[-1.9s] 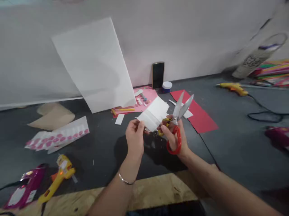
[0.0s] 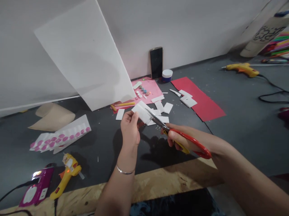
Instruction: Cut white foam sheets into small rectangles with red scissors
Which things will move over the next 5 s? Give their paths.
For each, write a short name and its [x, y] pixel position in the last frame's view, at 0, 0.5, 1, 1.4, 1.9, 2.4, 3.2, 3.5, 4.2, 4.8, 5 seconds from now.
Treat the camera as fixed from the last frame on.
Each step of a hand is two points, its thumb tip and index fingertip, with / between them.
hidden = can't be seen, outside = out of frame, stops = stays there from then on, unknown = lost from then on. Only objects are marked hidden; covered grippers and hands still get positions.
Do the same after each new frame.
scissors with red and yellow handles: [174, 134] [174, 130] [169, 131] [166, 132] [166, 133] [166, 130] [163, 128] [166, 122] [175, 115] [167, 126] [168, 126]
white foam sheet piece: [145, 111] [144, 109] [142, 109] [142, 109] [143, 109] [143, 109] [145, 108] [144, 101] stops
small white foam rectangle: [141, 114] [141, 112] [140, 112] [139, 112] [139, 112] [140, 113] [142, 113] [141, 112] [155, 121] [138, 112] [138, 112]
left hand: [129, 110]/[125, 114] [127, 110]/[124, 113] [125, 110]/[123, 113] [125, 110]/[123, 112] [125, 110]/[123, 113] [128, 111]/[124, 113] [129, 111]/[125, 114] [127, 111]/[123, 114] [146, 121]/[143, 121] [128, 111]/[126, 112] [128, 111]/[126, 112]
right hand: [156, 132]/[159, 140] [154, 130]/[156, 137] [151, 134]/[155, 138] [147, 133]/[154, 139] [147, 135]/[155, 139] [145, 132]/[154, 135] [141, 129]/[149, 131] [146, 122]/[148, 124] [150, 119]/[154, 109] [146, 129]/[148, 124] [147, 130]/[147, 124]

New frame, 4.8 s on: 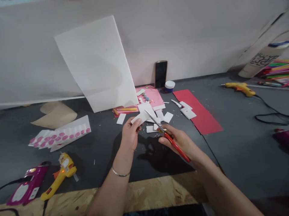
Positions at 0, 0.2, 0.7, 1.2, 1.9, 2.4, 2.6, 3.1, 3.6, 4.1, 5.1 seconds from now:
scissors with red and yellow handles: [167, 136] [167, 136] [166, 136] [166, 137] [172, 130] [179, 126] [178, 126] [179, 125] [177, 126] [176, 124] [181, 122]
white foam sheet piece: [146, 109] [146, 109] [146, 109] [146, 109] [146, 109] [146, 109] [146, 109] [146, 109] [146, 109] [153, 108] [168, 131]
small white foam rectangle: [140, 119] [140, 119] [139, 119] [140, 119] [143, 121] [151, 129] [150, 131] [150, 128] [148, 118] [149, 115] [149, 129]
small white foam rectangle: hidden hidden hidden hidden hidden [155, 133] [156, 137] [155, 140] stops
left hand: [130, 118]/[128, 118] [130, 117]/[128, 118] [130, 118]/[128, 119] [131, 118]/[129, 120] [135, 121]/[131, 120] [139, 128]/[139, 125] [141, 128]/[141, 130] [138, 123]/[138, 125] [136, 114]/[136, 116] [141, 110]/[138, 113] [138, 132]/[142, 133]
right hand: [147, 137]/[148, 132] [147, 138]/[148, 132] [145, 137]/[149, 138] [145, 135]/[148, 138] [153, 125]/[152, 128] [163, 119]/[158, 122] [163, 119]/[158, 123] [162, 118]/[157, 121] [160, 118]/[157, 123] [159, 118]/[158, 124] [162, 120]/[157, 116]

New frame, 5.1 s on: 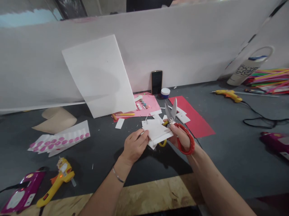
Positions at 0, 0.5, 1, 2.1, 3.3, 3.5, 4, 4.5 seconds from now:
scissors with red and yellow handles: [174, 126] [174, 127] [169, 129] [171, 129] [173, 129] [172, 129] [167, 133] [165, 135]
white foam sheet piece: [159, 133] [155, 127] [152, 134] [152, 144] [153, 142] [153, 141] [148, 145] [147, 147]
small white foam rectangle: [145, 133] [133, 124] [142, 127] [153, 133] [154, 133] [153, 132] [151, 135] [150, 135]
left hand: [136, 136]/[139, 136] [121, 122]/[122, 123] [128, 126]/[128, 126] [135, 131]/[137, 127] [137, 133]/[136, 128] [137, 133]/[136, 125] [141, 137]/[140, 138] [142, 137]/[141, 137]
right hand: [157, 124]/[152, 121] [152, 128]/[156, 119] [149, 131]/[151, 121] [149, 131]/[151, 123] [149, 130]/[153, 121] [149, 130]/[154, 122] [145, 135]/[147, 126] [142, 138]/[147, 128]

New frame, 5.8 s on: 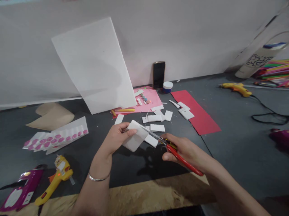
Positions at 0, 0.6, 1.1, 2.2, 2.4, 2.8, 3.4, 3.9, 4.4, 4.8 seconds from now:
scissors with red and yellow handles: [170, 148] [169, 151] [168, 152] [176, 132] [176, 128] [168, 128] [167, 143] [164, 140] [161, 140] [160, 142]
white foam sheet piece: [135, 137] [134, 138] [137, 141] [143, 133] [150, 137] [161, 143] [136, 106] [148, 110] stops
small white foam rectangle: [139, 128] [139, 130] [142, 132] [142, 122] [150, 126] [151, 136] [124, 119] [136, 120] stops
left hand: [126, 129]/[125, 129] [127, 131]/[126, 131] [130, 133]/[128, 133] [129, 120]/[128, 118] [136, 125]/[135, 123] [139, 141]/[136, 141] [120, 119]/[115, 123] [129, 122]/[126, 126] stops
right hand: [149, 154]/[151, 145] [147, 157]/[152, 147] [146, 159]/[151, 149] [149, 136]/[154, 123] [147, 130]/[153, 119] [145, 135]/[145, 123] [146, 146]/[150, 141] [145, 141]/[149, 144] [142, 142]/[147, 144] [139, 142]/[143, 142]

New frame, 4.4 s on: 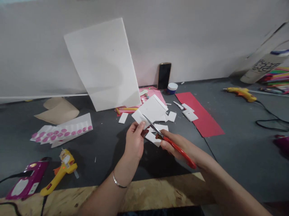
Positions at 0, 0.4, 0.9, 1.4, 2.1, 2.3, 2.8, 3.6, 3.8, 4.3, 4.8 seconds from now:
scissors with red and yellow handles: [166, 139] [164, 141] [163, 140] [166, 141] [167, 141] [170, 136] [187, 125] [189, 124] [190, 123] [194, 122] [193, 123]
white foam sheet piece: [153, 109] [153, 109] [154, 111] [157, 112] [157, 114] [154, 116] stops
small white foam rectangle: [140, 119] [140, 119] [142, 121] [144, 122] [149, 123] [151, 124] [147, 122] [152, 130] [151, 130] [153, 131] [150, 122]
small white foam rectangle: hidden hidden hidden hidden hidden [156, 130] [150, 127] [159, 139] stops
left hand: [134, 120]/[132, 123] [134, 121]/[131, 123] [136, 122]/[134, 125] [138, 124]/[136, 125] [143, 125]/[141, 126] [145, 127]/[143, 127] [137, 127]/[136, 127] [136, 131]/[141, 127] [133, 126]/[136, 125] [142, 138]/[145, 133] [138, 120]/[136, 120]
right hand: [147, 140]/[151, 143] [144, 140]/[147, 141] [145, 141]/[146, 140] [146, 140]/[147, 141] [147, 137]/[149, 142] [152, 132]/[152, 136] [173, 114]/[166, 117] [175, 114]/[167, 116] [176, 113]/[169, 115] stops

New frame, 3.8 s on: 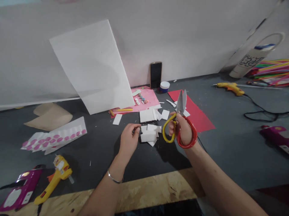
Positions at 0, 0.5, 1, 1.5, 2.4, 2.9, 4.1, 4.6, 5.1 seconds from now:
scissors with red and yellow handles: [180, 121] [183, 119] [182, 120] [180, 120] [176, 121] hidden [172, 125] [174, 124] [170, 128]
white foam sheet piece: [148, 115] [148, 115] [148, 115] [148, 115] [157, 119] [158, 121] [158, 122] [157, 120] [154, 118]
small white foam rectangle: [144, 129] [147, 130] [143, 122] [144, 119] [148, 121] [148, 124] [150, 126] [150, 125] [148, 124]
left hand: [127, 127]/[130, 125] [136, 138]/[139, 133] [131, 120]/[130, 121] [133, 115]/[131, 115] [137, 119]/[134, 120] [137, 123]/[133, 124] [139, 127]/[135, 115] [138, 126]/[133, 116] [137, 126]/[130, 117]
right hand: [166, 111]/[160, 114] [168, 111]/[162, 112] [166, 111]/[161, 112] [162, 112]/[160, 113] [154, 119]/[156, 112] unknown

